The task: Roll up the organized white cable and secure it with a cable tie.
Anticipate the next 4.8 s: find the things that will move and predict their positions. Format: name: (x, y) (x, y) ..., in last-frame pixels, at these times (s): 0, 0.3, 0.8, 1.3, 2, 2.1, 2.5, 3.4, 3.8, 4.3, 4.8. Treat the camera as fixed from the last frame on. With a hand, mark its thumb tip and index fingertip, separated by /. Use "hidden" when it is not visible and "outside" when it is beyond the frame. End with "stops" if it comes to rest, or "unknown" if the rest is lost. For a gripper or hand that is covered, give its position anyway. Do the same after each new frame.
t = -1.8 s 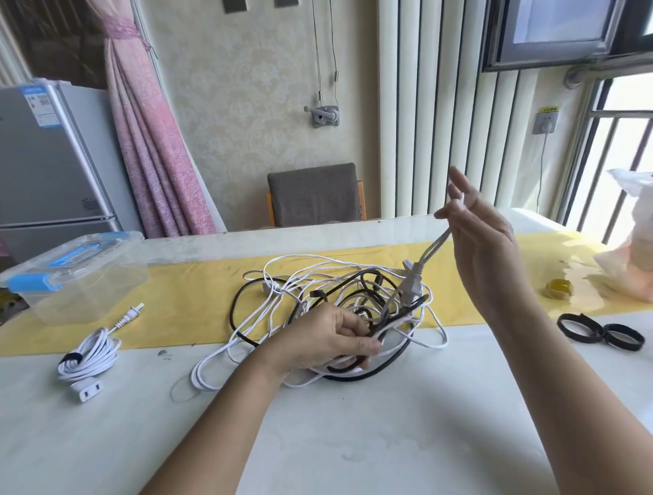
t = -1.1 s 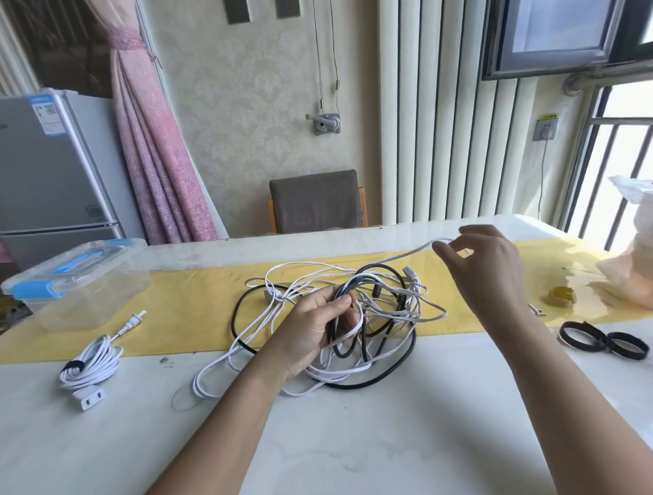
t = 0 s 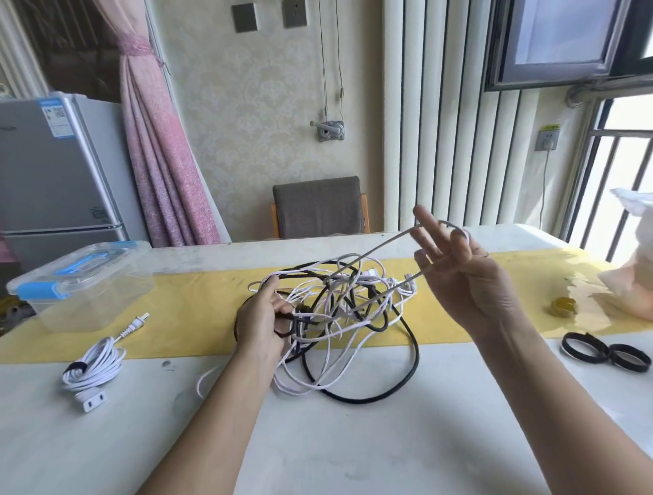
tangle of black and white cables: (337, 316) (340, 322) (333, 332) (335, 316) (337, 328) (336, 328) (342, 328) (334, 327) (327, 322) (311, 321) (349, 327)
white extension cable: (403, 237) (429, 270) (426, 293) (355, 358) (373, 287) (368, 285) (414, 238) (452, 280) (484, 304) (464, 297) (385, 254)
left hand: (280, 279)/(275, 289) (307, 282)/(317, 287) (319, 278)/(336, 277) (310, 269)/(323, 257) (320, 296)/(317, 289) (318, 300)/(324, 288) (309, 287)/(317, 272) (305, 300)/(298, 260) (313, 317)/(305, 324) (263, 282)/(263, 285) (350, 334)/(345, 305)
right hand: (431, 278)/(459, 264) (447, 270)/(440, 278) (354, 310)/(361, 308) (361, 353)/(357, 366) (379, 279)/(366, 295) (374, 286)/(352, 297) (445, 231)/(427, 244) (480, 271)/(468, 251) (340, 340)/(330, 342) (354, 288)/(354, 298) (398, 248)/(392, 261)

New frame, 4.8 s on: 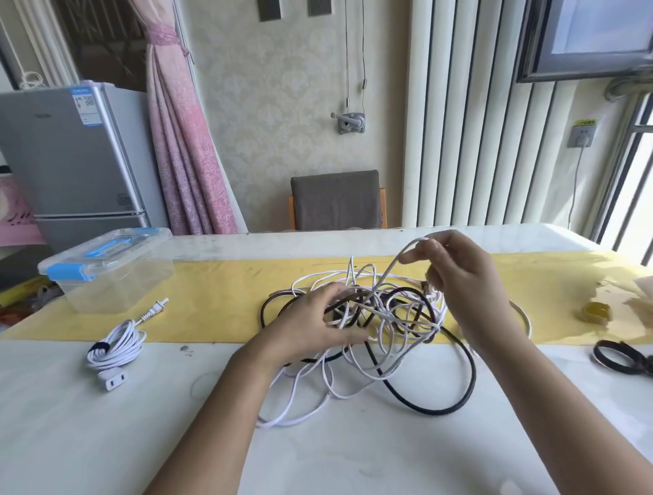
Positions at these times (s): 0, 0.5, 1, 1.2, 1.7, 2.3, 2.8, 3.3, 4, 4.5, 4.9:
tangle of black and white cables: (367, 322) (336, 317) (340, 324) (353, 324) (362, 287) (375, 301) (348, 313) (336, 283) (321, 306) (297, 310) (313, 308)
white extension cable: (408, 248) (483, 240) (489, 289) (500, 289) (521, 306) (463, 261) (456, 258) (521, 240) (519, 303) (508, 304) (418, 267)
left hand: (368, 328)/(363, 299) (272, 281)/(269, 276) (330, 285)/(346, 268) (369, 328)/(352, 333) (328, 283)/(341, 263) (307, 294)/(314, 266) (448, 374)/(428, 313) (282, 296)/(297, 264) (279, 299)/(298, 273) (392, 330)/(403, 309) (354, 261)/(343, 294)
right hand: (422, 242)/(415, 256) (536, 229)/(515, 233) (382, 302)/(364, 302) (375, 312)/(373, 318) (422, 246)/(417, 264) (485, 240)/(471, 249) (481, 240)/(465, 248) (599, 219)/(602, 215) (419, 300)/(414, 302) (389, 327)/(409, 337) (412, 257)/(433, 291)

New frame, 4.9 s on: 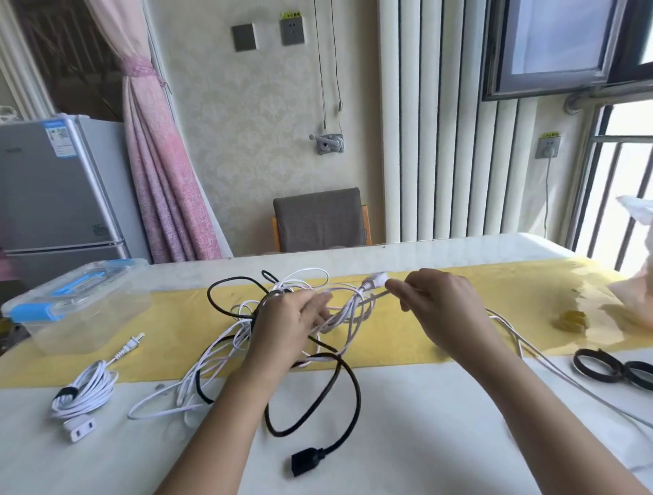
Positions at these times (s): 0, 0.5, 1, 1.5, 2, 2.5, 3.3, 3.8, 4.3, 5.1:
tangle of black and white cables: (291, 337) (292, 343) (283, 352) (280, 333) (277, 342) (289, 351) (273, 354) (266, 355) (268, 354) (285, 343)
white extension cable: (393, 289) (369, 320) (354, 330) (360, 310) (348, 310) (340, 324) (347, 320) (353, 330) (353, 325) (371, 300)
left hand: (330, 286)/(322, 319) (285, 291)/(305, 291) (321, 317)/(320, 310) (335, 342)/(320, 346) (312, 308)/(319, 301) (293, 343)/(314, 324) (321, 323)/(317, 318) (334, 323)/(347, 336) (322, 351)/(352, 324) (293, 332)/(296, 313)
right hand: (387, 279)/(409, 312) (376, 307)/(370, 324) (354, 339)/(347, 344) (370, 322)/(366, 336) (354, 321)/(351, 333) (360, 317)/(356, 327) (361, 324)/(357, 340) (351, 334)/(360, 347) (360, 324)/(355, 344) (388, 294)/(385, 315)

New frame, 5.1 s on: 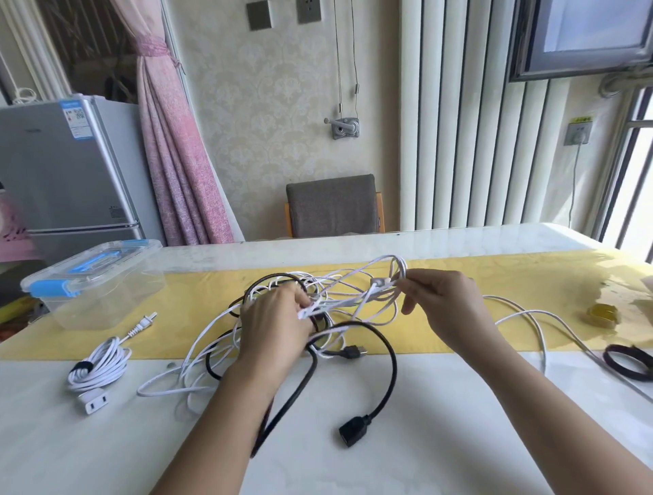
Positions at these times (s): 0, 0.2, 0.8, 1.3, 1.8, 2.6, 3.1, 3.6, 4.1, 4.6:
tangle of black and white cables: (296, 327) (299, 306) (292, 330) (300, 329) (299, 322) (295, 329) (292, 326) (293, 321) (293, 321) (284, 330)
white extension cable: (386, 286) (391, 268) (411, 314) (388, 297) (408, 290) (373, 339) (367, 320) (377, 296) (374, 300) (375, 308)
left hand: (304, 316)/(308, 297) (298, 276)/(290, 265) (345, 307)/(348, 321) (314, 288)/(298, 308) (284, 291)/(282, 280) (286, 296)/(302, 287) (313, 272)/(321, 271) (331, 280)/(338, 283) (342, 290)/(348, 275) (358, 298)/(345, 298)
right hand: (404, 280)/(400, 302) (413, 265)/(407, 286) (431, 323)/(420, 330) (409, 282)/(402, 299) (438, 268)/(430, 282) (382, 359)/(373, 365) (355, 334)/(366, 353) (377, 306)/(369, 307) (371, 308)/(374, 322) (361, 322)/(353, 318)

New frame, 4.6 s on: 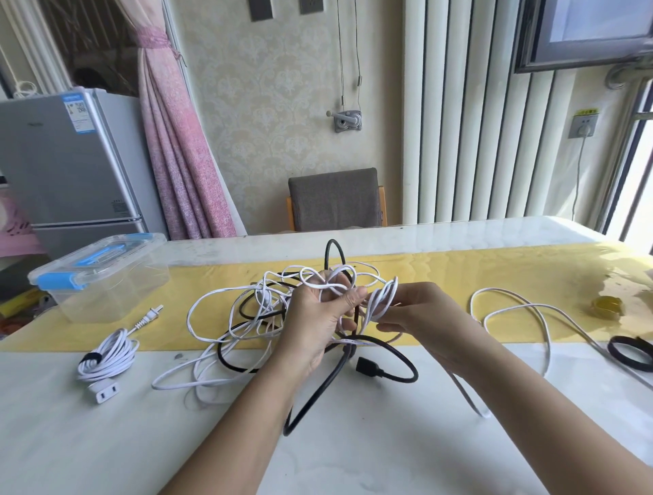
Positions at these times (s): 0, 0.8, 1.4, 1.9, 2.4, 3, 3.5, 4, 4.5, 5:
tangle of black and white cables: (291, 322) (292, 325) (312, 314) (298, 326) (294, 322) (302, 324) (305, 326) (297, 329) (299, 332) (295, 336)
white extension cable: (381, 300) (373, 307) (410, 293) (389, 331) (384, 328) (384, 326) (418, 305) (438, 320) (422, 313) (400, 325)
left hand: (364, 290)/(351, 290) (405, 344)/(381, 288) (311, 293)/(310, 254) (347, 307)/(352, 302) (385, 340)/(374, 320) (339, 287)/(354, 291) (278, 254)/(268, 286) (416, 322)/(413, 305) (399, 310)/(389, 328) (375, 304)/(374, 337)
right hand: (367, 313)/(359, 310) (379, 307)/(375, 324) (448, 282)/(431, 296) (383, 341)/(386, 356) (371, 346)/(380, 355) (392, 329)/(381, 345) (449, 321)/(430, 303) (451, 310)/(433, 316) (436, 304)/(425, 307) (388, 318)/(381, 323)

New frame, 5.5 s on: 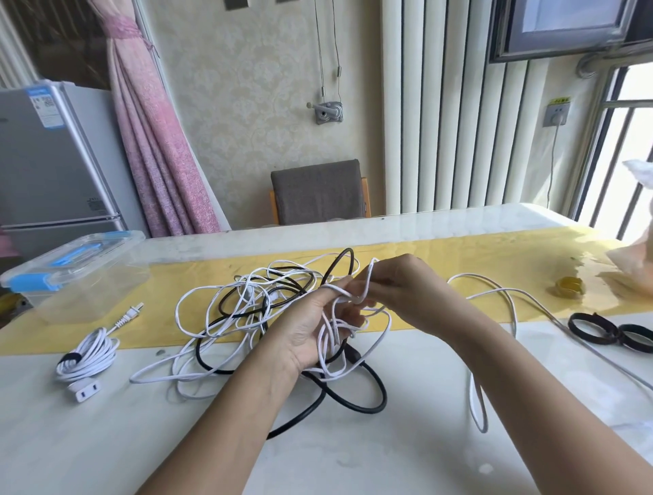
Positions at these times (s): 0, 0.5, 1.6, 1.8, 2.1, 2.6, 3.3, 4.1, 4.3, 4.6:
tangle of black and white cables: (276, 327) (276, 325) (270, 327) (268, 323) (268, 322) (268, 323) (287, 327) (283, 321) (281, 313) (276, 218)
white extension cable: (359, 301) (370, 302) (367, 285) (364, 279) (363, 277) (369, 283) (370, 277) (410, 255) (439, 247) (423, 210)
left hand: (361, 290)/(367, 291) (371, 338)/(373, 265) (366, 293)/(351, 293) (362, 290)/(339, 291) (359, 289)/(341, 287) (350, 286)/(353, 278) (291, 241)/(311, 277) (362, 347)/(349, 334) (347, 388)/(330, 291) (280, 239)/(266, 163)
right hand: (348, 288)/(350, 300) (352, 324)/(359, 308) (365, 281)/(363, 287) (362, 295)/(358, 285) (356, 284)/(359, 287) (376, 280)/(391, 289) (396, 279)/(378, 287) (428, 213)/(414, 223) (467, 197)/(462, 203) (456, 192)/(459, 209)

